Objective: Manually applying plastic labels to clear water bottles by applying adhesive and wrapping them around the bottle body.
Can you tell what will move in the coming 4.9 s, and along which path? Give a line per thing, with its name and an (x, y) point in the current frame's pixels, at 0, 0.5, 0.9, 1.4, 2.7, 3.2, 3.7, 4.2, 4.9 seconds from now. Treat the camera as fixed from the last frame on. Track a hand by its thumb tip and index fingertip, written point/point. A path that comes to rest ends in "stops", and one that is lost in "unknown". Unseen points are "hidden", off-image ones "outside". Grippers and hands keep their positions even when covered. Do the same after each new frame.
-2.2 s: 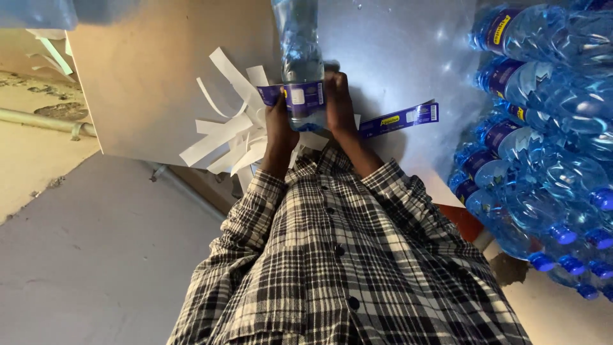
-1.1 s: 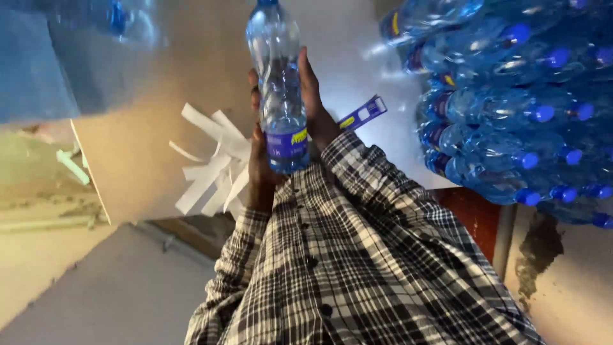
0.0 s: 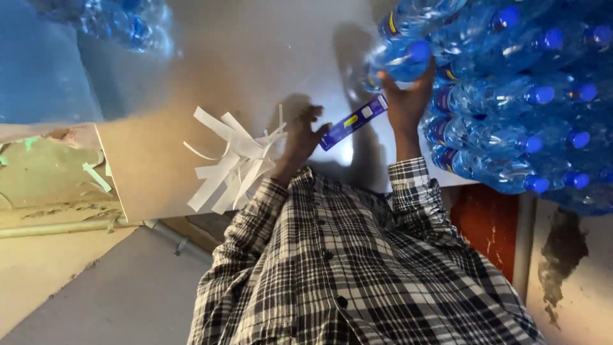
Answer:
clear water bottle with blue cap: (400, 63) (397, 77) stops
clear water bottle with blue cap: (110, 23) (110, 23) (110, 23) (110, 23) (110, 23) (110, 23) hidden hidden (244, 82)
purple plastic label: hidden (349, 118) (368, 126) (330, 111) (275, 122) (80, 142) (235, 59) (279, 114) (256, 117)
white backing paper strip: hidden hidden hidden (330, 112) (317, 121) (300, 136) (309, 147) (309, 147) hidden
left hand: (331, 125)/(322, 110) (335, 134)/(334, 123) (323, 107)/(316, 94) (332, 101)/(318, 90) (311, 123)/(311, 121) (102, 161)/(79, 165) (261, 108)/(210, 86) unknown
right hand: (376, 70)/(430, 49) (373, 105)/(382, 102) (403, 103)/(394, 97) (352, 105)/(345, 104) (326, 124)/(322, 119) (306, 161)/(306, 148) (285, 88)/(297, 75) (324, 96)/(328, 78) (294, 93)/(295, 91)

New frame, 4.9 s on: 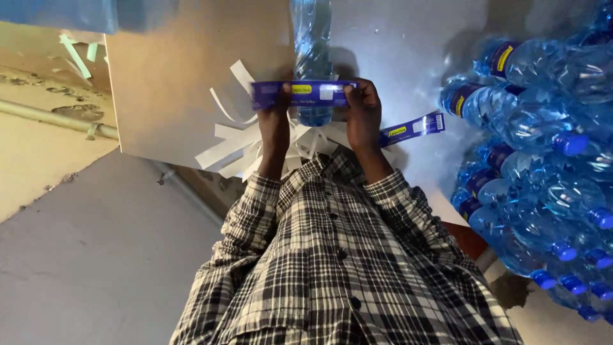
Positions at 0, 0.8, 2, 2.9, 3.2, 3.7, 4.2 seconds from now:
clear water bottle with blue cap: (312, 53) (312, 53) (325, 60) (317, 60) (345, 53) (433, 42) (454, 34)
purple plastic label: (305, 93) (312, 97) (315, 92) (303, 125) (351, 94) (415, 54) (415, 51)
purple plastic label: hidden hidden hidden hidden hidden (375, 121) (399, 113)
stack of purple labels: (411, 129) (411, 129) (411, 129) (411, 129) (411, 129) (374, 123) (399, 113)
left hand: (294, 84)/(287, 80) (302, 86)/(298, 81) (299, 89)/(296, 90) (329, 128)/(296, 73) (355, 76)/(336, 35) (414, 69)/(412, 29) (397, 105)/(393, 97)
right hand: (348, 83)/(348, 83) (357, 84)/(355, 87) (315, 38)/(317, 36) (308, 77)/(327, 21) (338, 81)/(370, 35) (403, 120)/(405, 121) (419, 121)/(422, 109)

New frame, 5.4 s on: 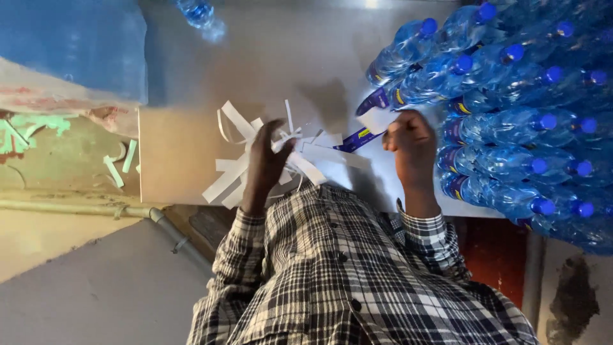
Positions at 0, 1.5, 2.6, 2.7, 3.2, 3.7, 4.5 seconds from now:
purple plastic label: (376, 108) (304, 85) (300, 133) (291, 104) (374, 88) (289, 113) (319, 92)
white backing paper strip: (377, 119) (319, 119) (328, 138) (338, 136) (333, 158) stops
left hand: (296, 141)/(283, 122) (312, 132)/(296, 111) (302, 126)/(305, 126) (237, 120)/(243, 124) (293, 152)/(299, 129) (295, 111)/(289, 110) (203, 96)/(193, 77)
right hand: (392, 124)/(394, 128) (323, 115)/(321, 116) (334, 143)/(336, 138) (362, 124)/(361, 131) (357, 132)/(358, 130) (327, 148)/(340, 117) (357, 105)/(359, 99)

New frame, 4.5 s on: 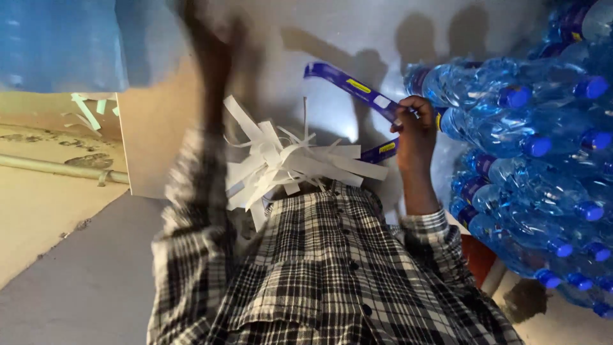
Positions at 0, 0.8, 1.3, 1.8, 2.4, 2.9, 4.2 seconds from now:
clear water bottle with blue cap: hidden (302, 64) (311, 63) (311, 63) (306, 79) (297, 77) (353, 117)
purple plastic label: (356, 88) (337, 97) (311, 120) (309, 117) (304, 121) (297, 112) (333, 154)
left hand: (209, 59)/(199, 37) (311, 64)/(290, 58) (298, 107)/(294, 105) (302, 109)/(298, 105) (289, 108)/(291, 113) (280, 109)/(285, 111) (322, 156)/(312, 118)
right hand: (398, 113)/(402, 108) (379, 97)/(381, 96) (347, 112)/(352, 110) (343, 102)/(347, 101) (328, 108)/(330, 102) (312, 109)/(314, 98) (337, 133)/(351, 98)

